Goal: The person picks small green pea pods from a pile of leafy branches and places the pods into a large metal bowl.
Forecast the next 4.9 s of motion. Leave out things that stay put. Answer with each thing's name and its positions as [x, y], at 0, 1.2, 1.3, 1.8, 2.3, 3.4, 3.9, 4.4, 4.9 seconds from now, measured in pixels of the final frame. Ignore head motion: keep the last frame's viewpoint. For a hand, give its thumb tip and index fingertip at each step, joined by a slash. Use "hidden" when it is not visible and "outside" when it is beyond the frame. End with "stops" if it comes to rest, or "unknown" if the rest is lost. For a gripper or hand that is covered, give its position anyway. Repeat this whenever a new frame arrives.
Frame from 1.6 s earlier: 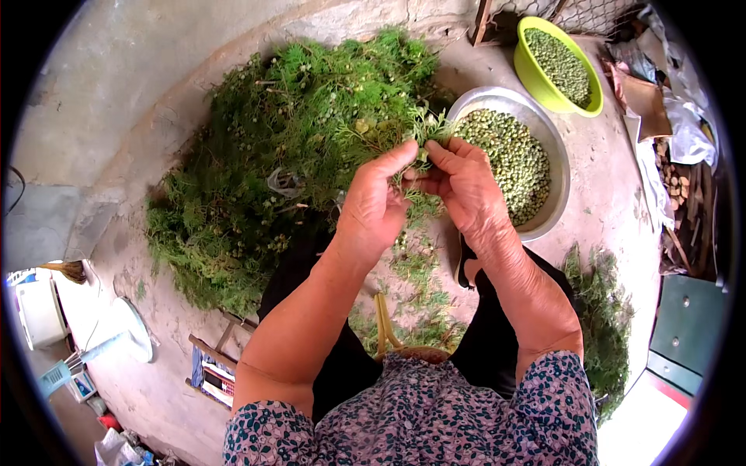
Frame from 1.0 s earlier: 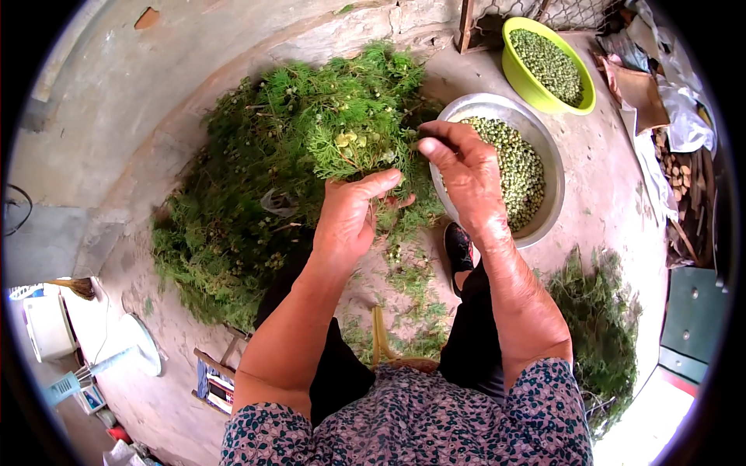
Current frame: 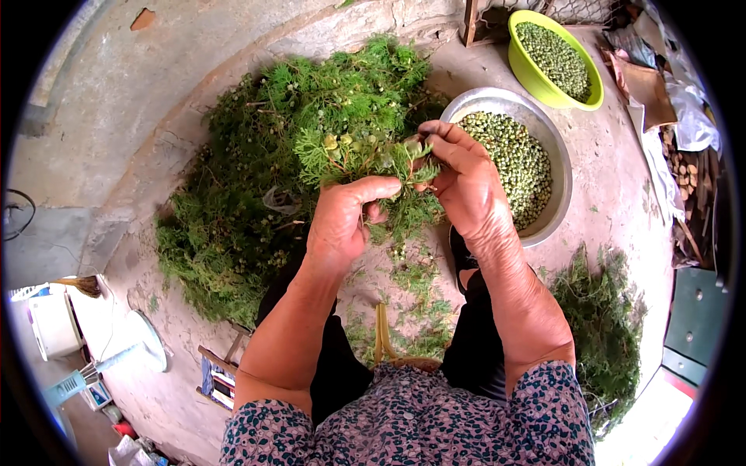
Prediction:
leafy green sprig with pods: [359, 161] [356, 160] [358, 160] [352, 156] [338, 163] [358, 156] [348, 157] [344, 149] [372, 149]
left hand: [392, 182]/[393, 180] [394, 180]/[390, 175] [397, 184]/[394, 181] [384, 168]/[385, 168] [375, 153]/[379, 153] [378, 153]/[394, 166] [352, 142]/[362, 146] [351, 130]/[376, 128] [407, 158]/[416, 148]
right hand: [438, 129]/[419, 131] [441, 137]/[436, 140] [412, 163]/[411, 146] [454, 118]/[443, 114] [386, 177]/[398, 161] [406, 161]/[399, 160] [441, 137]/[422, 134] [575, 139]/[558, 126] [433, 147]/[431, 121]

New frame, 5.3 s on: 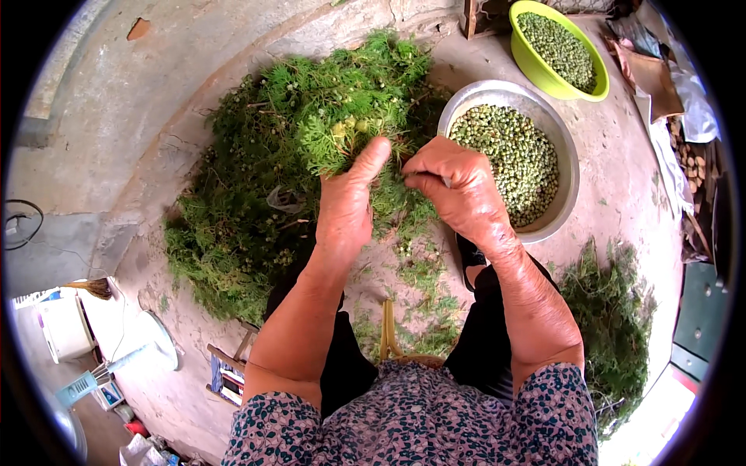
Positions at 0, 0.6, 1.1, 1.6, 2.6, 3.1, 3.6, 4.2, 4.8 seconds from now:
leafy green sprig with pods: [352, 142] [376, 154] [369, 157] [380, 163] [370, 148] [387, 161] [384, 157] [375, 145] [351, 160]
left hand: [377, 139]/[370, 125] [409, 164]/[406, 159] [406, 173]/[406, 180] [417, 186]/[414, 188] [394, 158]/[397, 171] [417, 177]/[414, 191] [416, 173]/[411, 187] [392, 157]/[406, 173] [358, 133]/[391, 130]
right hand: [414, 183]/[410, 174] [431, 141]/[412, 143] [419, 157]/[414, 160] [437, 144]/[423, 134] [416, 157]/[417, 145] [424, 150]/[416, 138] [428, 147]/[414, 140] [495, 118]/[483, 116] [491, 125]/[489, 108]

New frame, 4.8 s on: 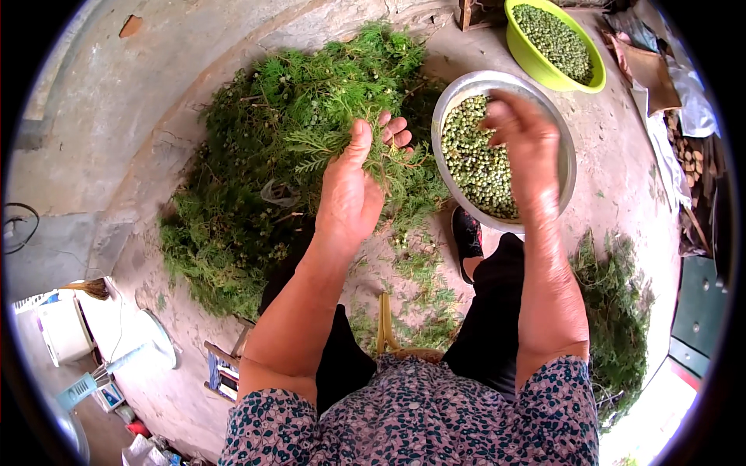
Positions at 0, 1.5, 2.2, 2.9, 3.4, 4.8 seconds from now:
left hand: [354, 119]/[389, 117] [313, 138]/[324, 134] [388, 288]/[401, 267] [362, 242]/[363, 219] [369, 249]/[365, 224] [365, 248]/[351, 224]
right hand: [491, 111]/[489, 95] [614, 294]/[619, 292] [442, 256]/[436, 250] [439, 248]/[443, 241] [435, 258]/[436, 253] [426, 243]/[427, 240]

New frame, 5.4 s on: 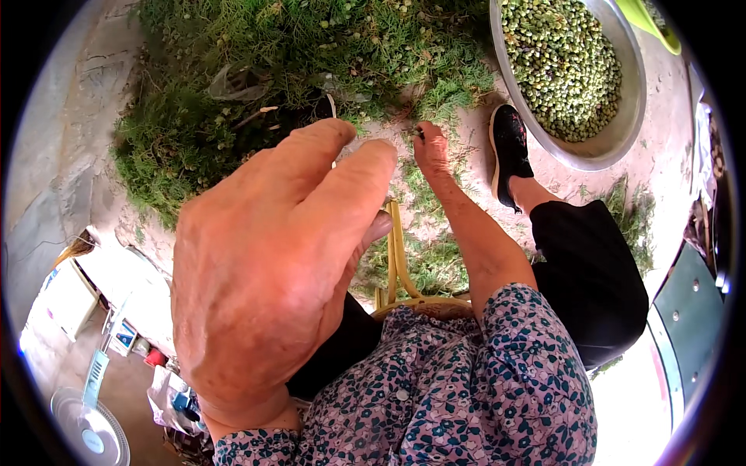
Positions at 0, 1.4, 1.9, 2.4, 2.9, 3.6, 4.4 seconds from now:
handful of small green pods: hidden [495, 179] [456, 229] hidden hidden hidden hidden
left hand: [400, 217]/[360, 149] [403, 263]/[398, 248] [462, 290]/[464, 277] [235, 150]/[244, 128] [136, 76]/[167, 54] [106, 98]/[172, 34] [106, 111]/[177, 40]
right hand: [415, 135]/[418, 126] [543, 166]/[509, 130] [572, 227]/[443, 161] [664, 159]/[643, 115] [456, 122]/[458, 118] [452, 155]/[445, 146] [535, 81]/[540, 62]

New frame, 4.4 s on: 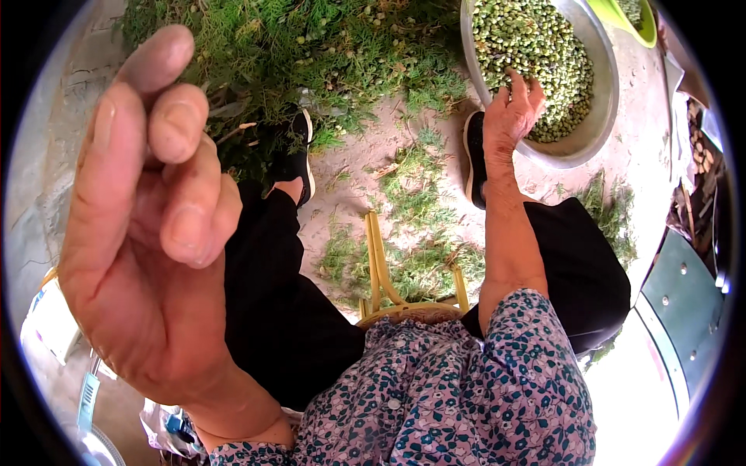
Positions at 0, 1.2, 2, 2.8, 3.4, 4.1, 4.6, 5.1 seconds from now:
left hand: [106, 118]/[176, 52] [119, 124]/[187, 65] [126, 95]/[210, 33] unknown
right hand: [508, 90]/[513, 71] [440, 118]/[439, 107] [452, 104]/[457, 101] [394, 172]/[396, 142] [417, 112]/[416, 102] [397, 151]/[388, 139] [405, 140]/[389, 129] [399, 124]/[379, 104]

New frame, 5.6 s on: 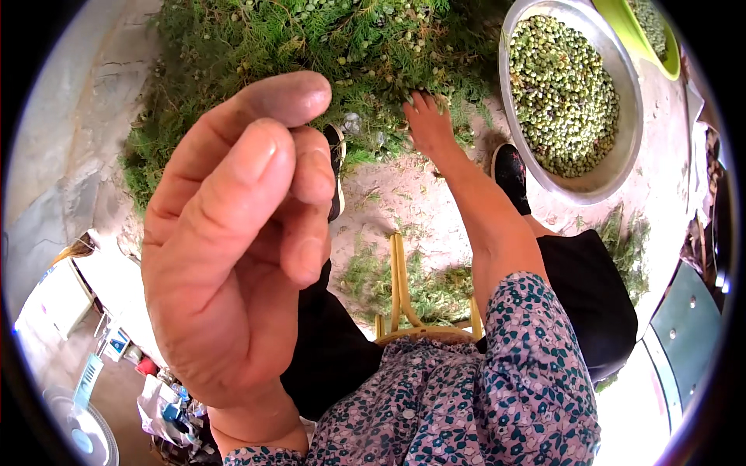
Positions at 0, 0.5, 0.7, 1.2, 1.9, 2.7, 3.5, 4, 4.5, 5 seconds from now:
left hand: [238, 124]/[300, 82] [251, 129]/[302, 96] [238, 142]/[293, 104] [241, 143]/[292, 102] [231, 155]/[286, 106] [237, 163]/[289, 113] [234, 157]/[284, 114] [247, 155]/[299, 115] [272, 151]/[314, 114] [283, 131]/[322, 102]
right hand: [418, 126]/[410, 106] [429, 127]/[424, 100] [436, 153]/[431, 129] [434, 89]/[435, 52] [407, 101]/[410, 64] [429, 128]/[424, 106] [445, 113]/[457, 85] [449, 100]/[460, 87] [393, 88]/[415, 73] [437, 146]/[428, 122]

